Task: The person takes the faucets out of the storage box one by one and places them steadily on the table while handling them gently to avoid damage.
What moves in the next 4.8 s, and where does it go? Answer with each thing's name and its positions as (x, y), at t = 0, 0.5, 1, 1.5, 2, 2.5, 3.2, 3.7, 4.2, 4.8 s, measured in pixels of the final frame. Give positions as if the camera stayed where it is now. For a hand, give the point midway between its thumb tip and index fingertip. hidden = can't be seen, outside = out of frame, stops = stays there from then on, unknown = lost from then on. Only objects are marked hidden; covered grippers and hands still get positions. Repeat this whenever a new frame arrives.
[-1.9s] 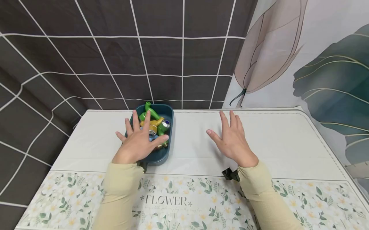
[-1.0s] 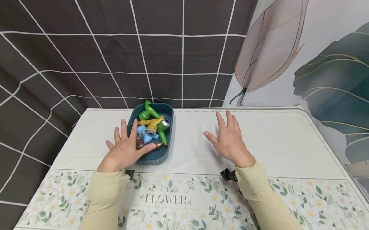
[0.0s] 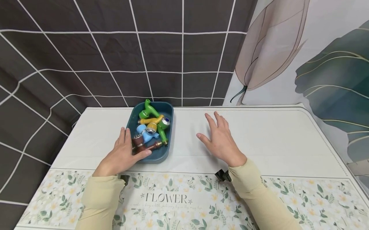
right hand: (205, 124) (198, 125) (191, 124) (185, 122) (177, 121) (169, 123) (163, 125) stops

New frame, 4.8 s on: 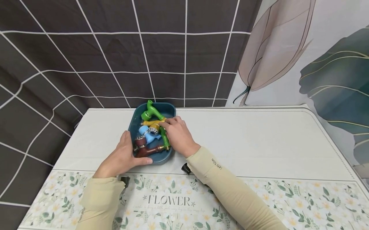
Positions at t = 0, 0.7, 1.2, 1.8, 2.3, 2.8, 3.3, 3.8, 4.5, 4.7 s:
green faucet with brass thread: (164, 133) (164, 134) (165, 135) (162, 131) (161, 125) (165, 119) (171, 117) (177, 116) (184, 117) (185, 118)
right hand: (164, 126) (163, 130) (163, 130) (163, 125) (165, 122) (172, 118) (179, 115) (186, 114) (193, 115) (193, 116)

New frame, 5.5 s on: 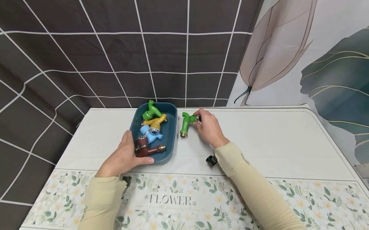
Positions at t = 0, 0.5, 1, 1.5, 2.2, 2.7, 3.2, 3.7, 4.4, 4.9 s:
right hand: (196, 119) (196, 121) (196, 121) (197, 122) (198, 123) (197, 118) (190, 116) (177, 119) (164, 128) (157, 134)

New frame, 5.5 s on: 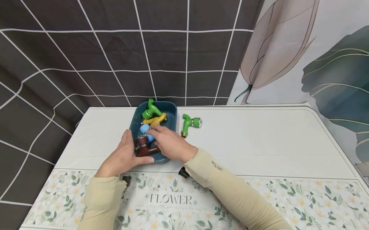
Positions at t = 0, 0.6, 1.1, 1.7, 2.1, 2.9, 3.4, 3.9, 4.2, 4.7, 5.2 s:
dark brown faucet: (144, 149) (144, 149) (146, 151) (146, 150) (148, 150) (151, 143) (154, 137) (157, 133) (159, 130) (165, 126) (173, 120)
right hand: (152, 138) (150, 141) (145, 143) (145, 145) (147, 144) (155, 139) (160, 133) (166, 128) (169, 126) (176, 125) (185, 121)

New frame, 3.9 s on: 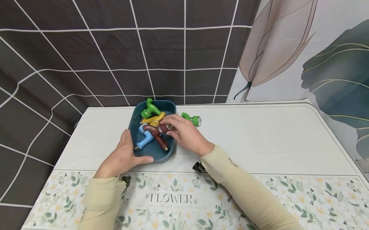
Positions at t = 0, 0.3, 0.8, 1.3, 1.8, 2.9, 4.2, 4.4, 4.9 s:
dark brown faucet: (156, 132) (157, 129) (164, 125) (172, 119) (179, 117) (193, 116) (207, 117) (207, 119) (207, 120)
right hand: (165, 128) (167, 126) (175, 124) (184, 120) (192, 119) (206, 120) (219, 120) stops

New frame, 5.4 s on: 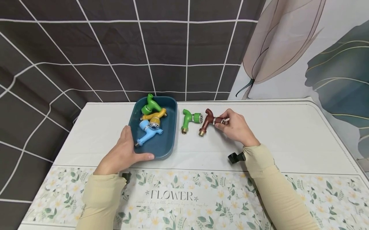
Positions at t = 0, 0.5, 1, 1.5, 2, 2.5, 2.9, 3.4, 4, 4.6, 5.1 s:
right hand: (221, 122) (222, 122) (222, 122) (223, 122) (223, 122) (225, 116) (224, 115) (222, 114) (216, 113) (204, 115) (192, 118)

